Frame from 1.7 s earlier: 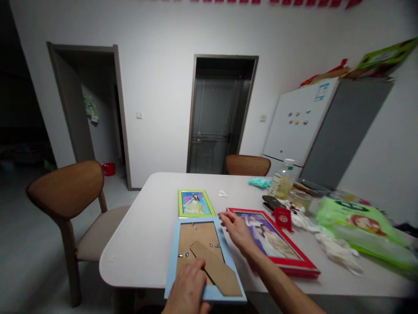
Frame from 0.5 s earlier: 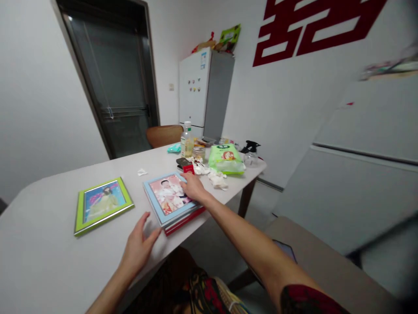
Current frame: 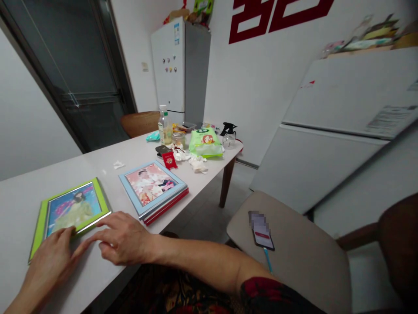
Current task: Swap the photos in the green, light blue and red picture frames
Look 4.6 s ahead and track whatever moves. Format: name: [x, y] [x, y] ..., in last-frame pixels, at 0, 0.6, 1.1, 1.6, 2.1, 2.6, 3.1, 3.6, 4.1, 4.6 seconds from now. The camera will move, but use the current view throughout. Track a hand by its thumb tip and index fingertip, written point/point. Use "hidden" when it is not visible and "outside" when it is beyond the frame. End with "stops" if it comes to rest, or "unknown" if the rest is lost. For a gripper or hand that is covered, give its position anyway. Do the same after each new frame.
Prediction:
green picture frame: [71, 213] [51, 263] [33, 284] [65, 275] [63, 278] [71, 275] [70, 273] [65, 277] stops
photo of woman in gown with beige card back: [72, 211] [50, 263] hidden hidden hidden hidden hidden hidden hidden hidden
left hand: [86, 241]/[78, 232] outside outside outside outside outside outside outside outside outside
right hand: [101, 244]/[93, 239] [80, 245]/[69, 230] outside/[22, 284] [74, 289]/[57, 287] [62, 313]/outside [31, 302]/[34, 299] [39, 285]/[43, 281] [97, 239]/[95, 244] [68, 239]/[73, 238] [58, 251]/[58, 247]

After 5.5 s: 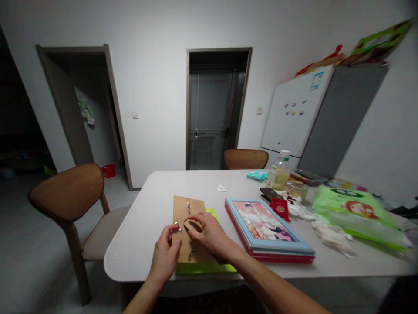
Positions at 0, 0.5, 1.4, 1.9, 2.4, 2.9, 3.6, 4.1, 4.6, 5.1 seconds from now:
green picture frame: [206, 244] [202, 239] [202, 233] [203, 240] [200, 240] [194, 242] stops
brown backing board with stand: [191, 229] [159, 236] [142, 237] stops
photo of woman in gown with beige card back: hidden [201, 237] [196, 220] [172, 239] [173, 240] [173, 239] [192, 230] [200, 238] [198, 236] [195, 240]
left hand: [180, 237]/[177, 228] [145, 238]/[144, 233] [200, 241]/[205, 222] [153, 253]/[152, 237] [156, 254]/[156, 241] [177, 269]/[176, 250] [178, 234]/[176, 224] [189, 269]/[190, 249] [190, 274]/[193, 255] [187, 275]/[189, 253]
right hand: [193, 227]/[190, 219] [221, 236]/[220, 222] [211, 222]/[218, 204] [224, 237]/[222, 222] [222, 237]/[218, 225] [191, 239]/[193, 222] [209, 220]/[204, 215] [213, 225]/[205, 221] [214, 222]/[207, 221] [211, 227]/[215, 225]

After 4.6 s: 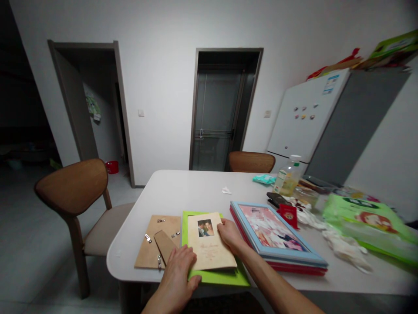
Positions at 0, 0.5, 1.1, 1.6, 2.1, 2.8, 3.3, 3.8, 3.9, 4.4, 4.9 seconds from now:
green picture frame: [209, 246] [209, 246] [209, 246] [209, 246] [209, 246] [202, 240] [196, 239] [196, 241] [196, 241] [195, 241] [204, 241]
brown backing board with stand: [159, 242] [159, 242] [159, 240] [189, 217] [208, 244] [202, 238] [196, 238] [196, 238] [196, 239] [196, 238] [200, 239]
photo of woman in gown with beige card back: [208, 240] [208, 245] [212, 251] [212, 251] hidden hidden hidden hidden hidden hidden hidden
left hand: [196, 278]/[199, 258] [192, 279]/[195, 256] [150, 276]/[154, 253] [182, 241]/[185, 222] [207, 278]/[206, 255] [192, 278]/[196, 263] [196, 279]/[199, 268] [195, 277]/[199, 266] [195, 278]/[199, 266] [194, 277]/[197, 262] [195, 278]/[197, 257]
right hand: [220, 226]/[213, 223] [217, 230]/[221, 228] [165, 261]/[161, 239] [207, 239]/[197, 221] [227, 262]/[213, 252] [209, 255]/[205, 243] [211, 258]/[204, 245] [207, 254]/[200, 248] [205, 253]/[199, 248] [203, 262]/[196, 265] [215, 234]/[213, 237]

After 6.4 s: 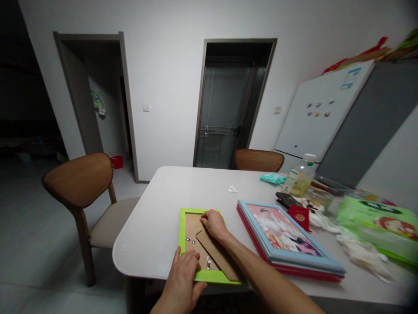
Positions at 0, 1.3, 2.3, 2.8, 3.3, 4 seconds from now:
light blue picture frame: [283, 230] [283, 230] [283, 230] [286, 258] [211, 220] [212, 200]
red picture frame: [292, 271] [292, 271] [292, 271] [283, 265] [210, 225] [215, 228]
green picture frame: [205, 243] [206, 246] [287, 220] [275, 223] [209, 197] [221, 210]
photo of woman in gown with beige card back: hidden hidden [288, 219] [276, 222] [210, 196] hidden
left hand: [199, 284]/[204, 268] [207, 288]/[209, 265] [283, 245]/[274, 229] [263, 264]/[253, 227] [195, 223]/[198, 204] [232, 193]/[206, 159]
right hand: [202, 218]/[201, 220] [204, 209]/[203, 213] [302, 215]/[289, 206] [298, 227]/[287, 224] [224, 202]/[218, 198] [223, 188]/[227, 156]

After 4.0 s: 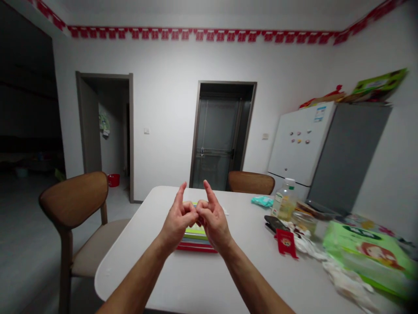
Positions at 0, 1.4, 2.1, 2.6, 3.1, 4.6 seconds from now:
green picture frame: [195, 229] [195, 219] [218, 249] [207, 294] [201, 296] [199, 295]
left hand: [202, 213]/[187, 184] [190, 230]/[189, 239] [207, 283]/[211, 272] unknown
right hand: [197, 209]/[204, 182] [195, 241]/[193, 231] [251, 235]/[238, 225] [230, 276]/[219, 263] [226, 280]/[221, 258] [197, 256]/[193, 256]

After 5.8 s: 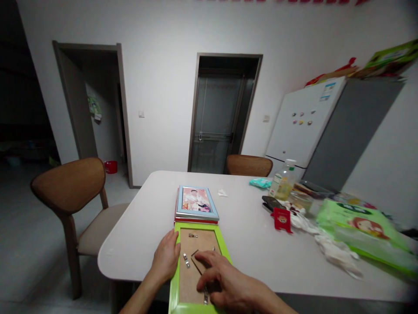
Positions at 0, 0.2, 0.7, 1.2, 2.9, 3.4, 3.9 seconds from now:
brown backing board with stand: [199, 267] [200, 267] [201, 266] [201, 268] [177, 249] [145, 247] [141, 249]
left hand: [178, 245]/[179, 232] [179, 245]/[180, 232] [179, 245]/[180, 232] [178, 245]/[178, 233] [165, 236]/[169, 237] [141, 236]/[141, 239] [137, 236]/[133, 225]
right hand: [219, 304]/[201, 294] [210, 308]/[200, 295] [210, 251]/[207, 238] [209, 266]/[205, 242] [204, 247]/[193, 238] [205, 264]/[198, 261] [224, 250]/[221, 236]

